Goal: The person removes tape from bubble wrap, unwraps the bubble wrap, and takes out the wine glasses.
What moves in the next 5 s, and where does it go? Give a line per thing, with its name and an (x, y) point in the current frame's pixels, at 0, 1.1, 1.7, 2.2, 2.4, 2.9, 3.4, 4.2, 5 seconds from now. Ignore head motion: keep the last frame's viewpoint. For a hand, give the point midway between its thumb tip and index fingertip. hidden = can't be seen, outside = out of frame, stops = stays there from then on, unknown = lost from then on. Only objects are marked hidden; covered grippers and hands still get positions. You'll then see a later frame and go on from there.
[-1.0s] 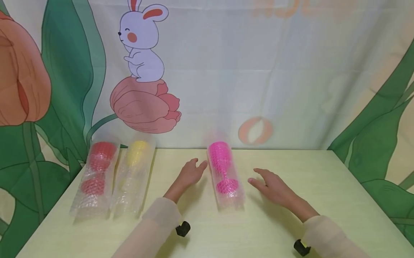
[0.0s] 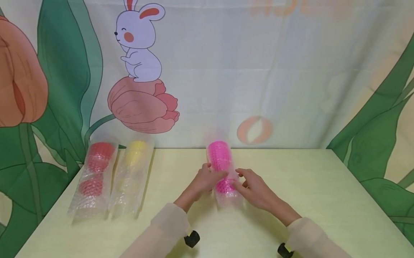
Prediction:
pink wine glass in bubble wrap: (223, 173) (222, 174) (219, 180) (217, 187) (215, 190) (213, 196) (211, 200) (211, 204) (211, 204)
left hand: (213, 164) (214, 169) (212, 174) (210, 180) (209, 183) (207, 188) (206, 191) (206, 194) (204, 194)
right hand: (226, 172) (223, 177) (220, 184) (218, 191) (217, 194) (215, 201) (214, 207) (214, 212) (216, 203)

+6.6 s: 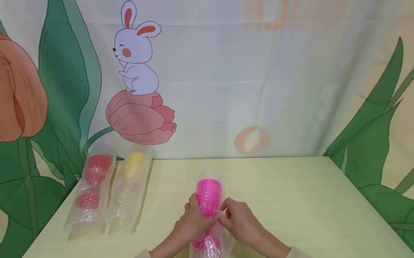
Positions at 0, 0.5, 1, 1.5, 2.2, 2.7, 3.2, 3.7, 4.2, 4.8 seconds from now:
right hand: (213, 206) (213, 203) (211, 203) (212, 202) (216, 203) (214, 202) (211, 202) (212, 201) (215, 200) (218, 198)

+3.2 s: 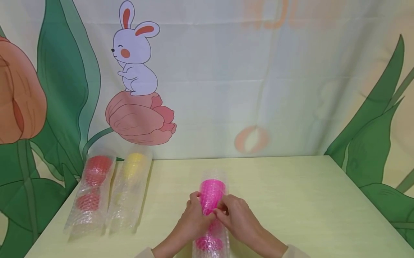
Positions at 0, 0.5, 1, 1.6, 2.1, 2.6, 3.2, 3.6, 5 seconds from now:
right hand: (211, 202) (213, 201) (215, 200) (218, 198) (220, 198) (226, 199) (219, 189) (220, 195) (216, 197)

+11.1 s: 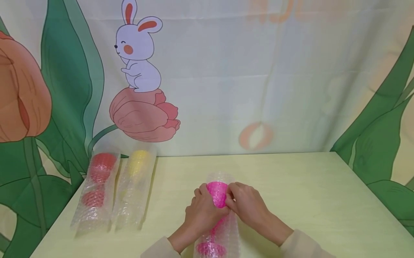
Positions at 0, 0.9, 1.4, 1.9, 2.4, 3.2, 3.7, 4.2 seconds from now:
right hand: (224, 190) (212, 182) (212, 183) (213, 182) (216, 181) (218, 182) stops

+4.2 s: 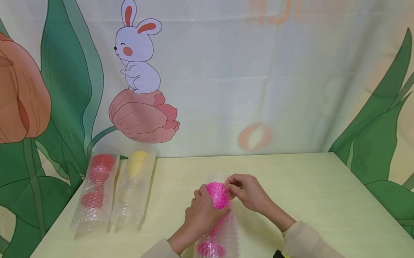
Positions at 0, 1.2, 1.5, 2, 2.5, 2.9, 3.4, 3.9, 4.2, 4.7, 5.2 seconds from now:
strip of clear tape: (226, 188) (228, 190) (228, 190) (229, 191) (229, 191) (229, 192) (232, 192) (238, 192) (242, 193) (251, 197) (256, 199)
right hand: (218, 182) (221, 183) (222, 182) (223, 182) (225, 181) (225, 181) (229, 180) (235, 180) (238, 181) (244, 186) (248, 190)

